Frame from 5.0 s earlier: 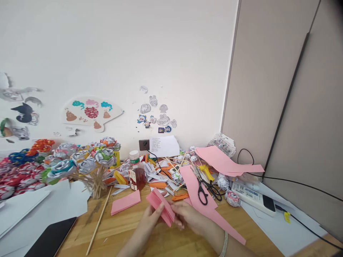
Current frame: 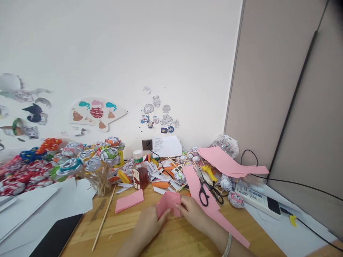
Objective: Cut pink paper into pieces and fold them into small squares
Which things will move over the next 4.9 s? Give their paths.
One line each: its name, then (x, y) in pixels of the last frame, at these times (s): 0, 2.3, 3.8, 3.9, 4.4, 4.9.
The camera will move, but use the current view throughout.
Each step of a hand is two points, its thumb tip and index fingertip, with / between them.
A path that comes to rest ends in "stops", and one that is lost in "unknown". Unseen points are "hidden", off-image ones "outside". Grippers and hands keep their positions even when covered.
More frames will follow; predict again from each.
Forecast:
folded pink paper: (169, 205) (170, 211) (160, 177) (157, 175) (155, 170) (151, 165)
black-handled scissors: (204, 188) (204, 188) (204, 187) (203, 182) (199, 189) (193, 180)
left hand: (169, 207)/(163, 218) (172, 213)/(177, 213) (161, 176)/(158, 188) (158, 174)/(155, 186) (157, 169)/(152, 182) (152, 164)/(148, 177)

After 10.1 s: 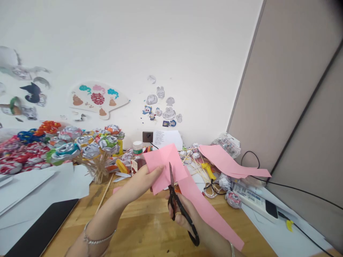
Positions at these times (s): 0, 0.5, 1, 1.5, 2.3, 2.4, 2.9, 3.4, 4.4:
folded pink paper: (166, 168) (166, 167) (166, 168) (166, 167) (165, 167) (165, 167) (164, 167) (171, 174) (174, 173)
black-handled scissors: (175, 195) (175, 195) (174, 195) (174, 194) (174, 193) (174, 193) (174, 193) (179, 193) (182, 195)
left hand: (165, 165)/(165, 169) (165, 166)/(166, 168) (165, 166)/(167, 169) (165, 165)/(167, 167) (163, 165)/(167, 168) (163, 165)/(167, 168) (164, 164)/(167, 168) (170, 170)/(173, 175) (173, 170)/(176, 176)
right hand: (176, 220)/(169, 200) (176, 220)/(168, 201) (173, 220)/(168, 201) (171, 216)/(168, 203) (172, 211)/(169, 205) (173, 211)/(170, 204) (172, 211)/(170, 205) (179, 209)/(172, 205) (183, 211)/(176, 211)

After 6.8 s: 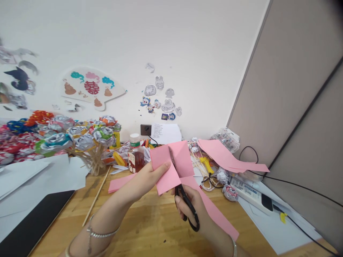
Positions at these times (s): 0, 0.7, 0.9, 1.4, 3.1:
folded pink paper: (171, 166) (174, 169) (174, 169) (173, 169) (158, 184)
black-handled scissors: (180, 187) (183, 186) (182, 185) (181, 185) (170, 190)
left hand: (171, 163)/(171, 170) (174, 165)/(174, 171) (175, 164)/(174, 173) (174, 165)/(173, 178) (164, 180)/(162, 199)
right hand: (173, 197)/(174, 198) (176, 196)/(178, 202) (176, 193)/(178, 203) (175, 192)/(178, 200) (165, 195)/(168, 205)

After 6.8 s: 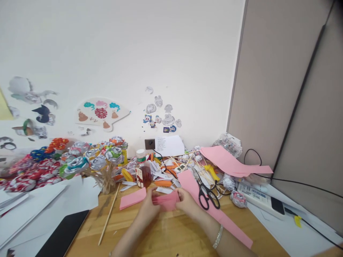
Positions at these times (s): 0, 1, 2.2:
left hand: (158, 206)/(159, 189) (170, 210)/(171, 193) unknown

